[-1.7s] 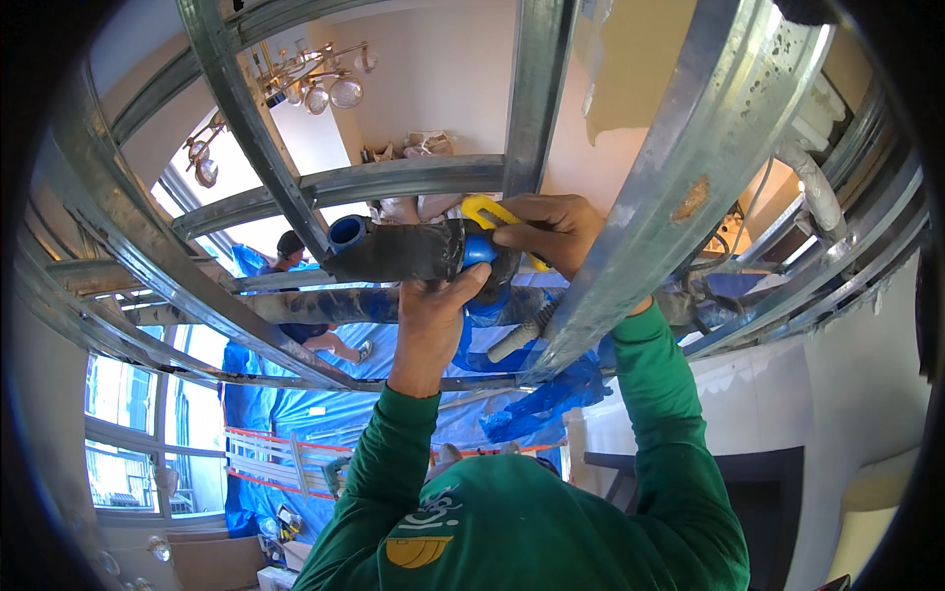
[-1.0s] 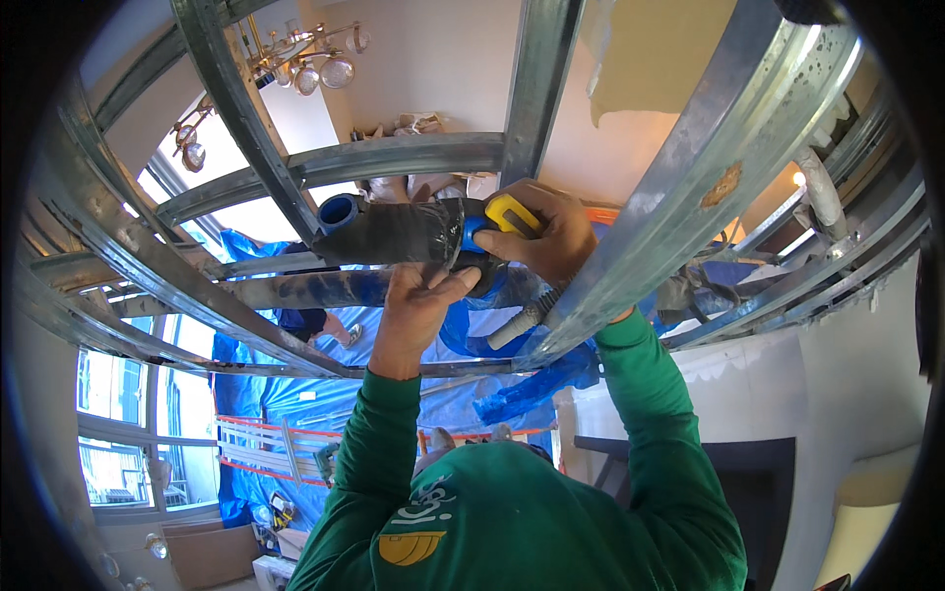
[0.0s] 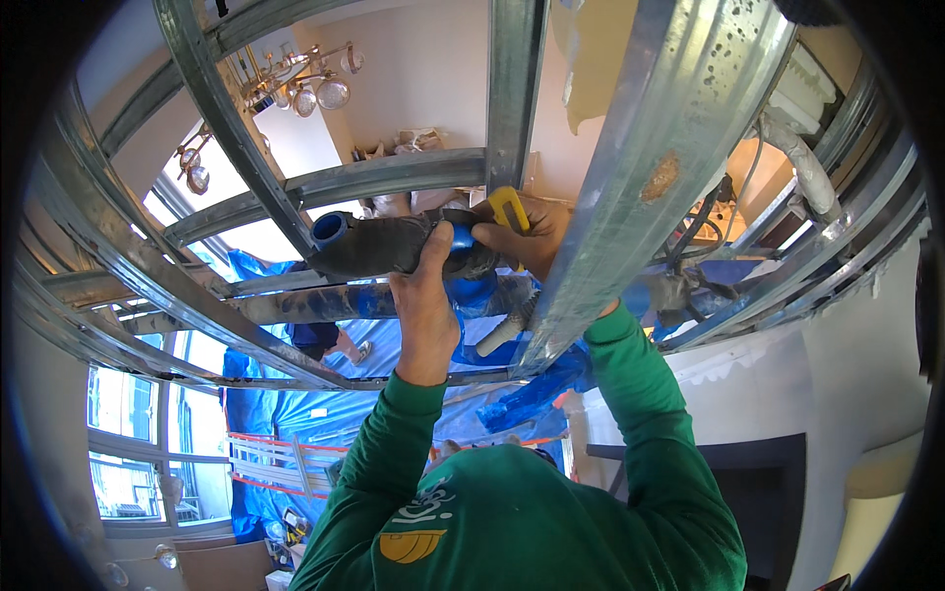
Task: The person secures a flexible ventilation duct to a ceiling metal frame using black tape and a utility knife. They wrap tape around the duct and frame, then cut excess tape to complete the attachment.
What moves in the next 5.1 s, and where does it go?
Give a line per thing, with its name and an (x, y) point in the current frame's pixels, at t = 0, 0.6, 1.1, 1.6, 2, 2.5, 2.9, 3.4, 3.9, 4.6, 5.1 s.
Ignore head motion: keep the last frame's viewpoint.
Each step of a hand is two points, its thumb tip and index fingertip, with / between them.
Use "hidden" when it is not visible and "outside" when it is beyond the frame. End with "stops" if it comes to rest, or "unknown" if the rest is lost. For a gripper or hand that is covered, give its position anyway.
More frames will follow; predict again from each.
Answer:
yellow utility knife: (508, 208) (506, 200) (514, 198) (553, 228) (631, 342) (629, 393) (615, 378) (624, 390) (643, 348) (593, 321) (531, 227)
blue pipe elbow wrapped in black tape: (396, 245) (392, 250) (395, 242) (400, 229) (402, 207) (402, 207) (402, 207) (402, 207) (402, 207) (455, 214) (450, 219)
left hand: (442, 232)/(414, 202) (422, 226)/(422, 214) (451, 247)/(441, 226) (456, 240)/(451, 220) (428, 269)/(405, 246) (564, 442)/(567, 415) (584, 416)/(591, 416) (586, 433)/(597, 424) (512, 420)/(523, 403) (461, 193)/(469, 177) (460, 186)/(463, 176)
right hand: (484, 226)/(479, 212) (486, 218)/(481, 215) (489, 214)/(486, 209) (557, 215)/(540, 216) (650, 298)/(637, 298) (653, 376)/(650, 374) (596, 415)/(615, 382) (610, 415)/(599, 414) (634, 375)/(623, 374) (586, 310)/(574, 292) (561, 267)/(548, 254)

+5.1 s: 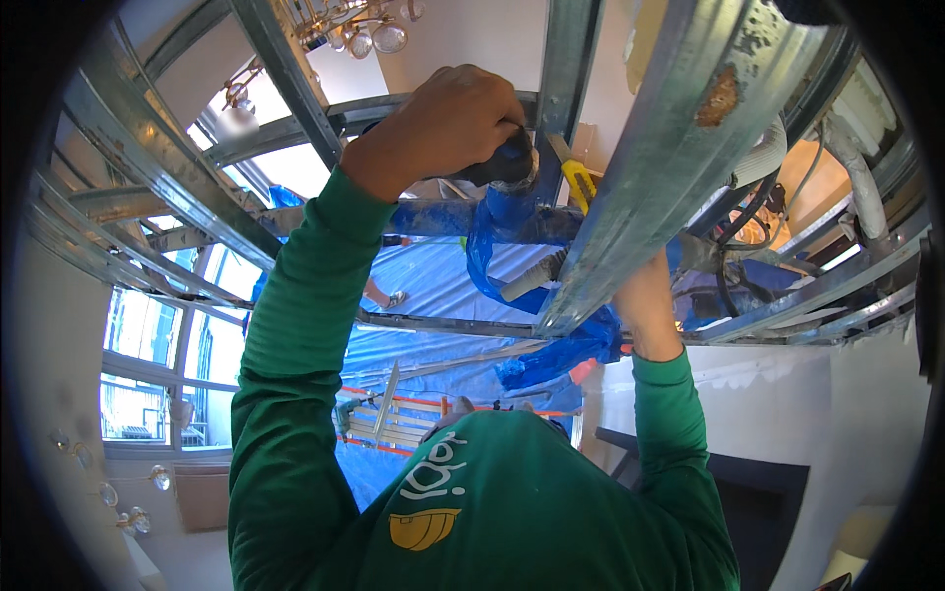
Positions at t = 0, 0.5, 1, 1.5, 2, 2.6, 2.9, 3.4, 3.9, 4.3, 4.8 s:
yellow utility knife: (577, 182) (568, 182) (567, 181) (550, 162) (551, 167) (572, 174) (581, 178) (557, 158) (578, 163) (594, 168) (561, 157)
left hand: (509, 128)/(513, 120) (507, 131)/(520, 125) (499, 133)/(527, 114) (495, 129)/(524, 104) (494, 126)/(520, 101) (503, 127)/(527, 123) (503, 117)/(524, 113) (496, 122)/(522, 113) (515, 140)/(524, 130) (515, 128)/(521, 119) (497, 90)/(494, 82)
right hand: (603, 228)/(591, 213) (588, 226)/(590, 198) (584, 218)/(582, 194) (578, 204)/(574, 190) (585, 200)/(576, 182) (623, 221)/(611, 204) (607, 236)/(602, 216) (601, 207)/(605, 187) (634, 220)/(632, 212) (629, 224)/(627, 218) (575, 199)/(579, 168)

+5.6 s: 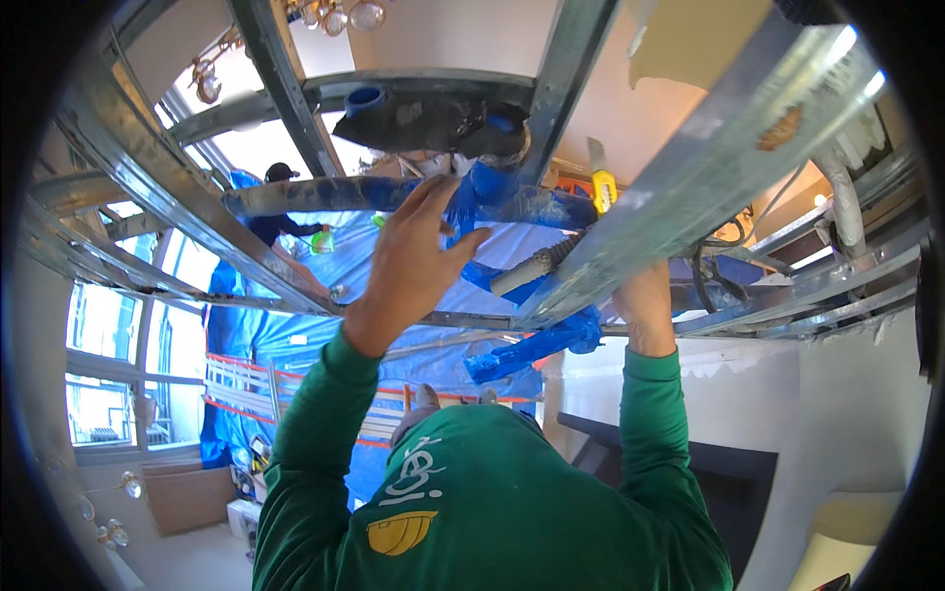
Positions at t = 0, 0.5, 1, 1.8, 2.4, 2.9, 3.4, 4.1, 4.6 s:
yellow utility knife: (602, 186) (579, 223) (584, 234) (583, 199) (560, 176) (553, 175) (567, 187) (570, 140) (563, 124)
blue pipe elbow wrapped in black tape: (431, 123) (431, 123) (431, 123) (431, 123) (434, 142) (433, 148) (432, 143) (469, 142) (480, 148)
left hand: (473, 223)/(466, 172) (443, 211)/(446, 188) (524, 205)/(483, 161) (503, 214)/(480, 189) (386, 109)/(384, 101) (380, 131)/(367, 109) (364, 109)/(370, 97) (444, 158)/(430, 113) (490, 195)/(501, 129)
right hand: (610, 233)/(603, 221) (568, 247)/(570, 242) (577, 255)/(570, 255) (520, 208)/(543, 183) (508, 187)/(518, 155) (500, 176)/(516, 146) (506, 188)/(519, 161) (515, 153)/(542, 170) (512, 130)/(537, 154)

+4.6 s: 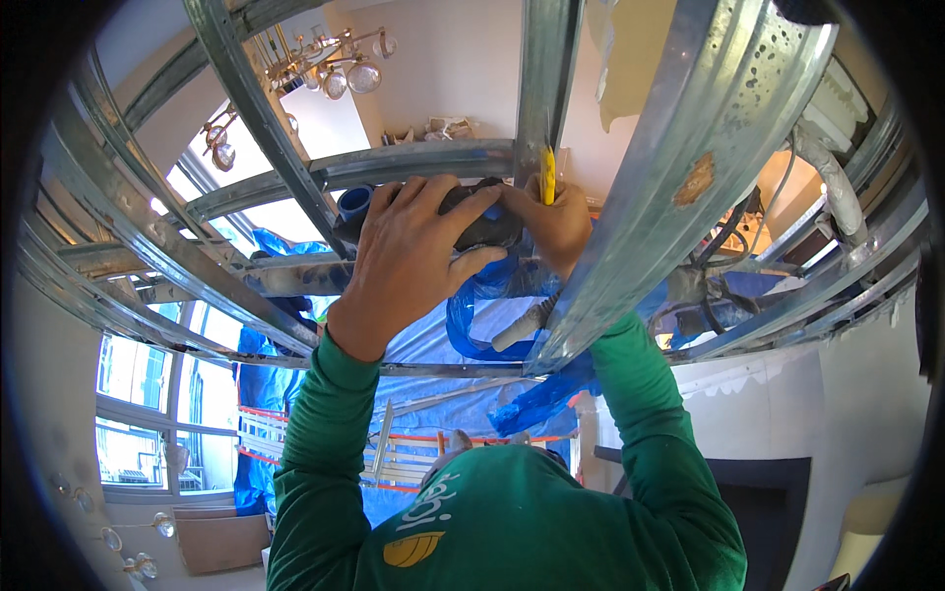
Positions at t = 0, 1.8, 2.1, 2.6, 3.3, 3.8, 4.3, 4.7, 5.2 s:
yellow utility knife: (548, 176) (603, 143) (590, 138) (571, 160) (572, 192) (572, 213) (738, 231) (719, 184) (730, 189)
blue pipe elbow wrapped in black tape: (470, 216) (430, 215) (420, 222) (424, 218) (422, 214) (425, 217) (418, 202) (401, 210) (415, 208)
gray corrugated hose: (532, 321) (590, 108) (569, 108) (573, 128) (669, 173) (562, 198) (638, 206) (633, 165) (523, 210)
left hand: (486, 256)/(487, 194) (494, 244)/(490, 232) (493, 241)/(487, 256) (485, 250)/(480, 229) (470, 245)/(465, 254) (480, 255)/(480, 245) (464, 242)/(460, 225) (468, 243)/(453, 210) (475, 253)/(465, 224)
right hand: (502, 189)/(528, 209) (568, 125)/(544, 106) (563, 122)/(531, 108) (512, 167)/(508, 164) (540, 231)/(533, 205) (544, 248)/(539, 224) (746, 200)/(706, 197) (698, 149)/(685, 171) (706, 151)/(698, 182)

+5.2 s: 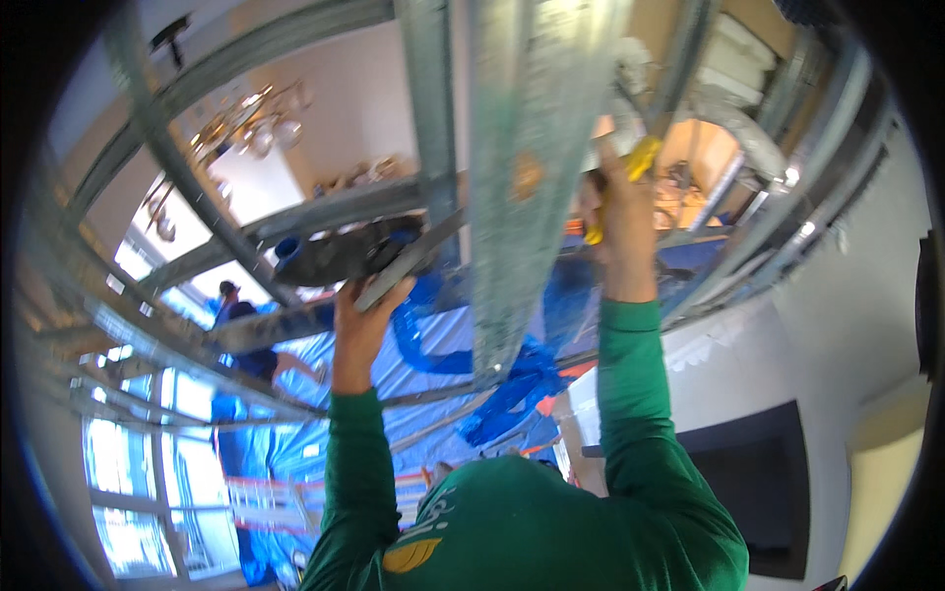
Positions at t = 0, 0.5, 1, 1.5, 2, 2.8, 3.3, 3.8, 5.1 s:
yellow utility knife: (632, 170) (634, 177) (612, 337) (611, 343) (581, 289) (576, 404) (572, 344) (637, 369) (609, 289)
blue pipe elbow wrapped in black tape: (343, 254) (323, 246) stops
gray corrugated hose: (436, 236) (543, 191) (556, 224) stops
blue plastic strip: (509, 396) (509, 396) (509, 396) (496, 380) (509, 373) (506, 414) (540, 370) (566, 394) (500, 344)
left hand: (405, 285)/(393, 260) (391, 310)/(377, 278) (413, 372)/(409, 355) (397, 382)/(399, 372) (445, 359)/(456, 341) (456, 344)/(445, 328) (514, 333)/(513, 321) (456, 345)/(456, 342) (457, 330)/(457, 326)
right hand: (601, 141)/(600, 172) (604, 158)/(596, 177) (593, 327)/(584, 329) (589, 337)/(587, 333) (561, 301)/(566, 303) (554, 406)/(562, 402) (552, 334)/(547, 331) (591, 375)/(599, 350) (580, 293)/(576, 288)

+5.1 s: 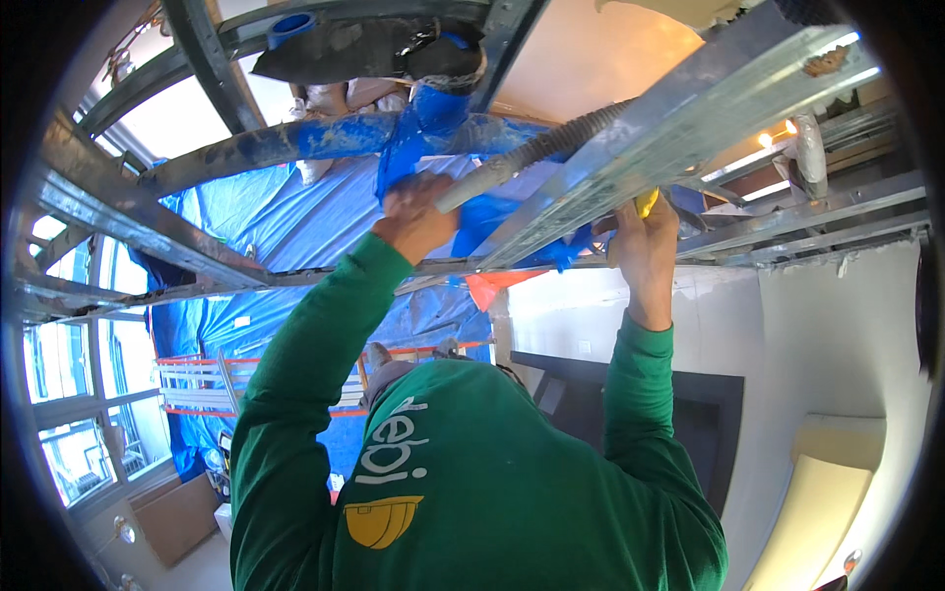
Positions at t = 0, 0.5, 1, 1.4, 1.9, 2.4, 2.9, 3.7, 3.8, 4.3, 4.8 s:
yellow utility knife: (647, 201) (602, 256) (559, 269) (606, 256) (620, 190) (614, 198) (597, 203) (601, 195) (604, 201) (521, 330) (496, 341)
blue plastic strip: (487, 225) (452, 283) stops
left hand: (444, 198)/(444, 194) (442, 219)/(452, 200) (510, 133)/(519, 167) (482, 137)/(505, 155) (486, 138)/(512, 157) (494, 139)/(516, 169) (506, 146)/(523, 169) (446, 177)/(453, 178) (444, 196)/(442, 185) (425, 252)/(431, 243) (440, 260)/(444, 254)
right hand: (617, 194)/(608, 187) (593, 263)/(606, 238) (554, 276)/(575, 246) (590, 250)/(624, 221) (615, 174)/(624, 189) (599, 185)/(634, 193) (586, 194)/(627, 188) (592, 192)/(631, 189) (595, 197)/(632, 188) (509, 335)/(514, 305) (493, 349)/(494, 343)

